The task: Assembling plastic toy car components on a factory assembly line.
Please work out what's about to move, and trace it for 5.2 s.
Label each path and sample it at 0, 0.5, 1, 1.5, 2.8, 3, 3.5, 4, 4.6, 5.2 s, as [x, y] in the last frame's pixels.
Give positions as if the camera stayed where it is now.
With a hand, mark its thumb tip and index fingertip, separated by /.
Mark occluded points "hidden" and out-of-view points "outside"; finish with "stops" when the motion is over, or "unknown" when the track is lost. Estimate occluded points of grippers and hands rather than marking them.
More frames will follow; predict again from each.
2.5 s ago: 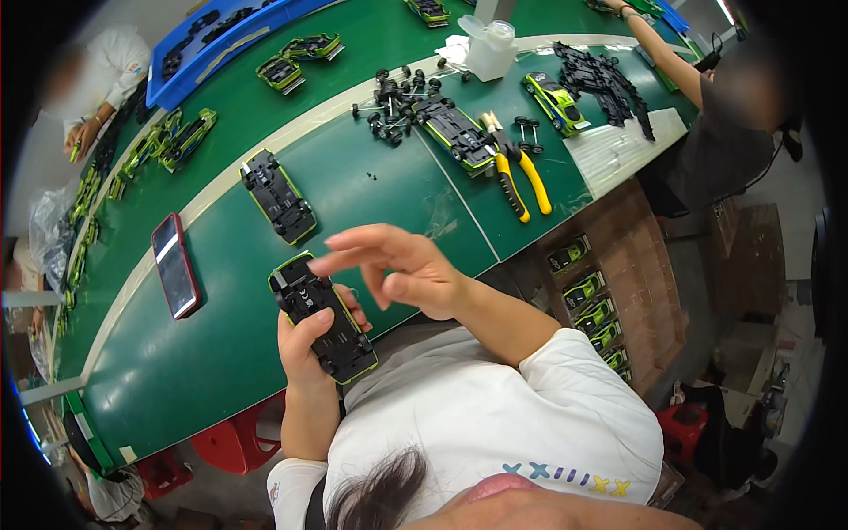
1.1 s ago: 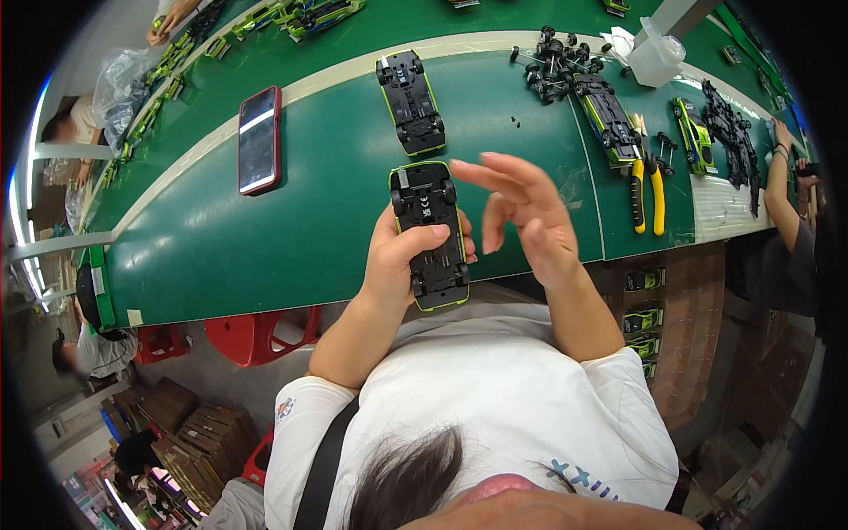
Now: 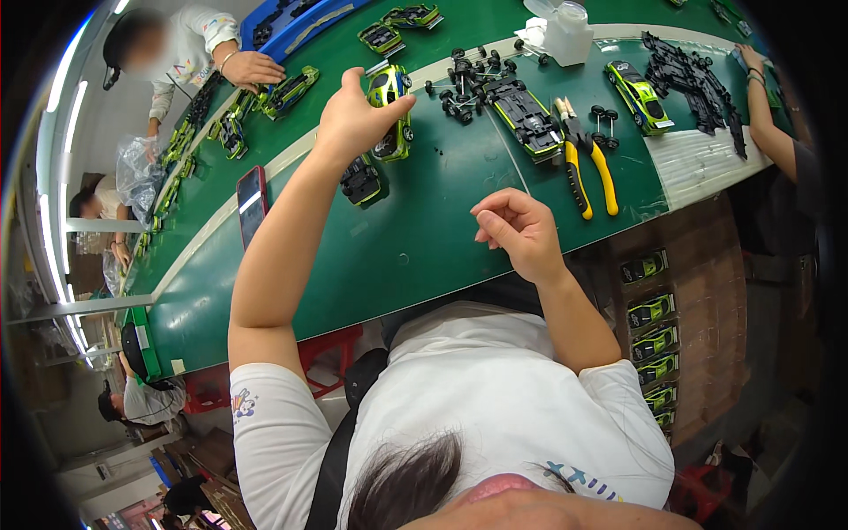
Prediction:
lime green toy car: [360, 182] [360, 182] [360, 182] [360, 182] [339, 159] [335, 163] stops
lime green toy car: [525, 118] [525, 118] [525, 118] [525, 118] [517, 113] [521, 112] [438, 223] [423, 234] [410, 218] [413, 220]
left hand: [410, 102]/[352, 78] [408, 115]/[373, 89] [364, 114]/[406, 94] [378, 130]/[411, 113] [359, 160]/[333, 173] [350, 161]/[329, 176] [369, 206]/[406, 193] [413, 236]/[421, 221] [397, 221]/[409, 213] [400, 222]/[409, 211]
right hand: [478, 216]/[476, 214] [476, 221]/[471, 217] [475, 224]/[469, 221] [470, 223]/[465, 221] [516, 138]/[538, 107] [515, 143]/[535, 109] [475, 251]/[449, 213] [457, 259]/[455, 197] [432, 323]/[428, 278] [417, 320]/[417, 283]

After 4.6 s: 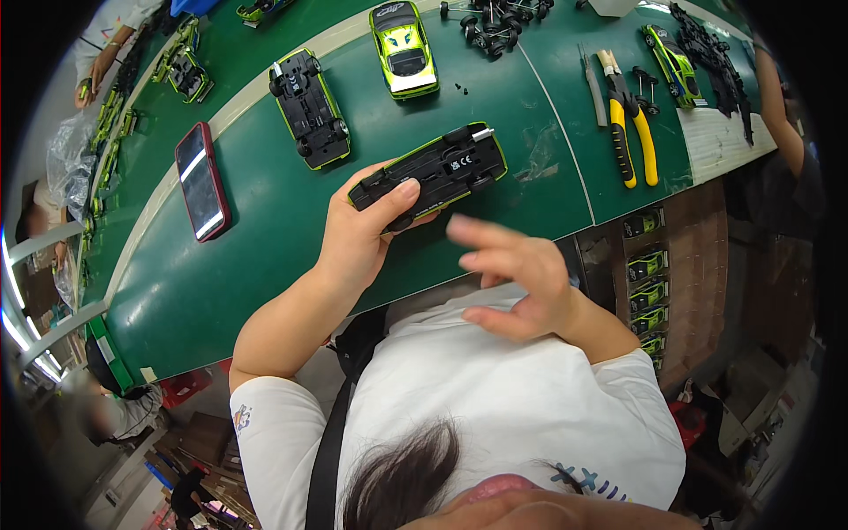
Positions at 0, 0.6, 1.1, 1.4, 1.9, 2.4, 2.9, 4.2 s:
lime green toy car: [428, 176] [432, 178] [450, 225] [434, 177] [434, 217] [437, 225] [437, 224] [445, 230]
left hand: [413, 181]/[418, 166] [418, 182]/[418, 164] [439, 218]/[444, 205] [414, 203]/[436, 168] [432, 215]/[438, 186] [435, 226]/[438, 192] [437, 226]/[440, 193] [443, 242]/[443, 199]
right hand: [467, 311]/[466, 259] [449, 309]/[453, 267] [473, 250]/[460, 206] [444, 214]/[465, 160] [570, 252]/[509, 122] [569, 257]/[489, 147] [616, 266]/[503, 151] [464, 202]/[464, 150]

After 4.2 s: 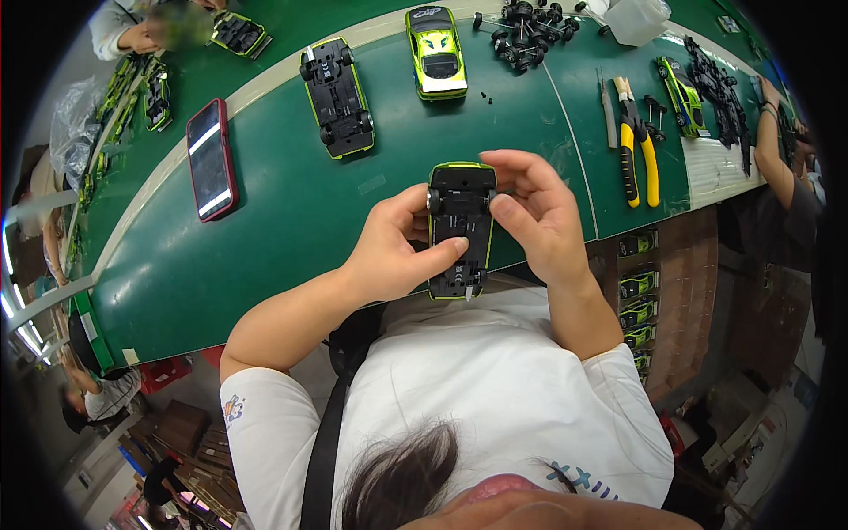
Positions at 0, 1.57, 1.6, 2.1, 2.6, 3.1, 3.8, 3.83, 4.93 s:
lime green toy car: [338, 98] [338, 98] [338, 98] [338, 98] [338, 98] [338, 98] [344, 95] [346, 93] [397, 195]
lime green toy car: [460, 231] [350, 150] [343, 153] [349, 115] [515, 41] [513, 47] [524, 47] stops
pile of black wheel axles: [530, 34] [578, 31] [573, 30] [603, 57] [598, 40] [596, 48] stops
left hand: [458, 241]/[460, 200] [327, 142]/[340, 113] [322, 145]/[337, 113] [326, 103]/[334, 82] [518, 28]/[469, 6] [501, 31]/[465, 15] [352, 84]/[321, 99] [353, 86]/[320, 98] [427, 201]/[422, 169]
right hand: [484, 204]/[487, 155] [499, 4]/outside [496, 4]/outside [535, 8]/outside [575, 30]/[587, 30] [576, 36]/[582, 39] [555, 43]/[559, 44] [554, 43]/[559, 46] [492, 187]/[463, 146]

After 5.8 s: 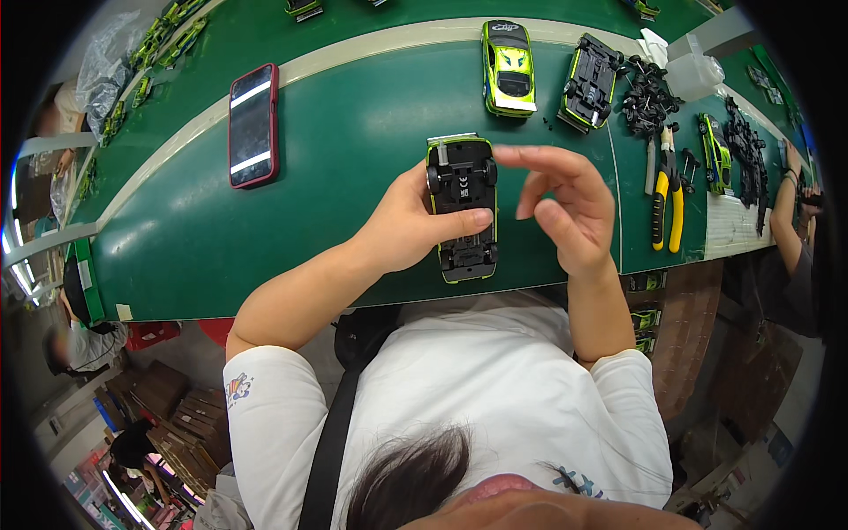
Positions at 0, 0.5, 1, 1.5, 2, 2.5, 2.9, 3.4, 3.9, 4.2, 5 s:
lime green toy car: [462, 208] [433, 178] [451, 202] [467, 226] [464, 227] [463, 227] [464, 230] [465, 230] [471, 230] [470, 227] [424, 182]
left hand: [485, 215]/[479, 174] [456, 159]/[451, 146] [475, 195]/[468, 167] [493, 231]/[485, 190] [418, 135]/[497, 185] [403, 134]/[501, 186] [401, 136]/[498, 184] [406, 138]/[498, 183] [472, 200]/[496, 193] [483, 238]/[491, 196] [411, 174]/[388, 119]
right hand: [531, 189]/[518, 159] [544, 258]/[517, 206] [545, 218]/[542, 200] [515, 216]/[524, 189] [509, 214]/[511, 183] [504, 220]/[507, 193] [504, 223]/[508, 199] [506, 222]/[510, 201] [509, 222]/[514, 204] [508, 222]/[512, 204] [379, 212]/[454, 112]

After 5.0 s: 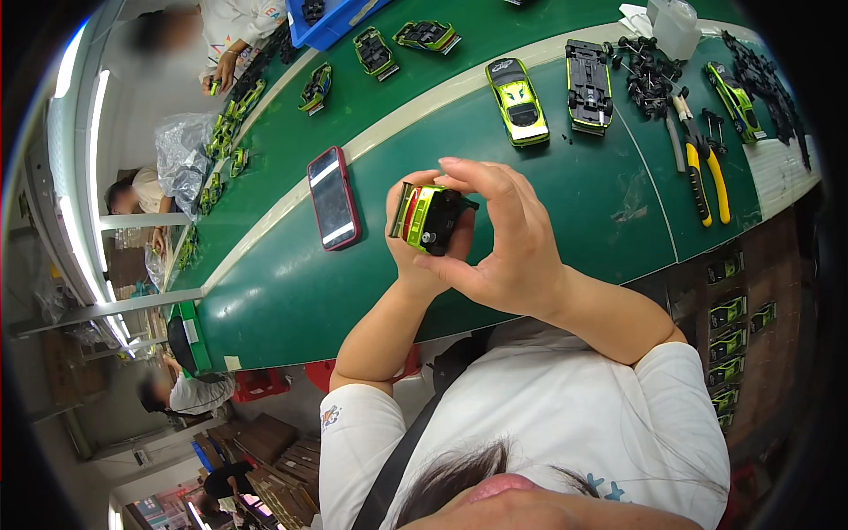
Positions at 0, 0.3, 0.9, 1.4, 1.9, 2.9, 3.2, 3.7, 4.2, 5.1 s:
lime green toy car: [429, 219] [430, 218] [448, 218] [446, 221] [443, 214] [441, 215] [437, 216] [438, 210] [437, 212] [452, 228]
left hand: [461, 217]/[431, 177] [456, 212]/[435, 182] [462, 211]/[438, 182] [470, 221]/[441, 185] [475, 219]/[444, 182] [465, 215]/[436, 184] [463, 219]/[435, 185] [462, 212]/[427, 180] [466, 215]/[438, 180] [469, 234]/[475, 193]
right hand: [428, 250]/[449, 163] [434, 244]/[459, 179] [456, 249]/[485, 194] [464, 245]/[488, 197] [454, 253]/[491, 198] [444, 249]/[490, 198] [444, 250]/[494, 203] [447, 246]/[488, 196] [445, 250]/[488, 195] [591, 216]/[524, 165]

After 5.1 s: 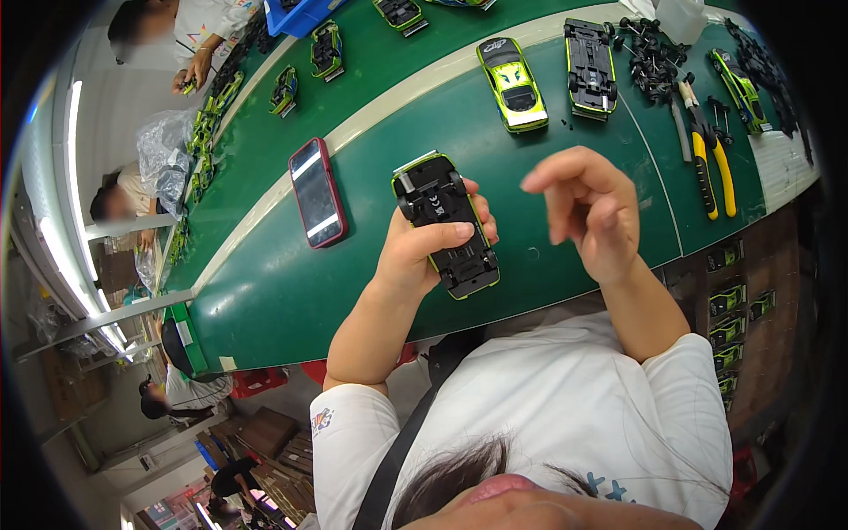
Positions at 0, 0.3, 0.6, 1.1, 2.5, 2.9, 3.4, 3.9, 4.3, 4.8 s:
lime green toy car: [445, 225] [445, 228] [446, 230] [442, 209] [429, 201] [421, 194] [420, 180] [415, 174] [445, 212] [444, 219]
left hand: [464, 232]/[468, 185] [465, 236]/[471, 190] [467, 237]/[471, 190] [472, 223]/[458, 191] [461, 205]/[430, 174] [452, 197]/[425, 168] [448, 189]/[418, 160] [449, 189]/[421, 163] [487, 223]/[436, 163] [481, 221]/[449, 180]
right hand: [602, 218]/[524, 158] [591, 215]/[499, 181] [520, 225]/[504, 183] [434, 260]/[475, 146] [432, 243]/[475, 178] [428, 236]/[469, 159] [425, 224]/[461, 152] [427, 222]/[463, 154] [451, 182]/[466, 143] [473, 146]/[459, 147]

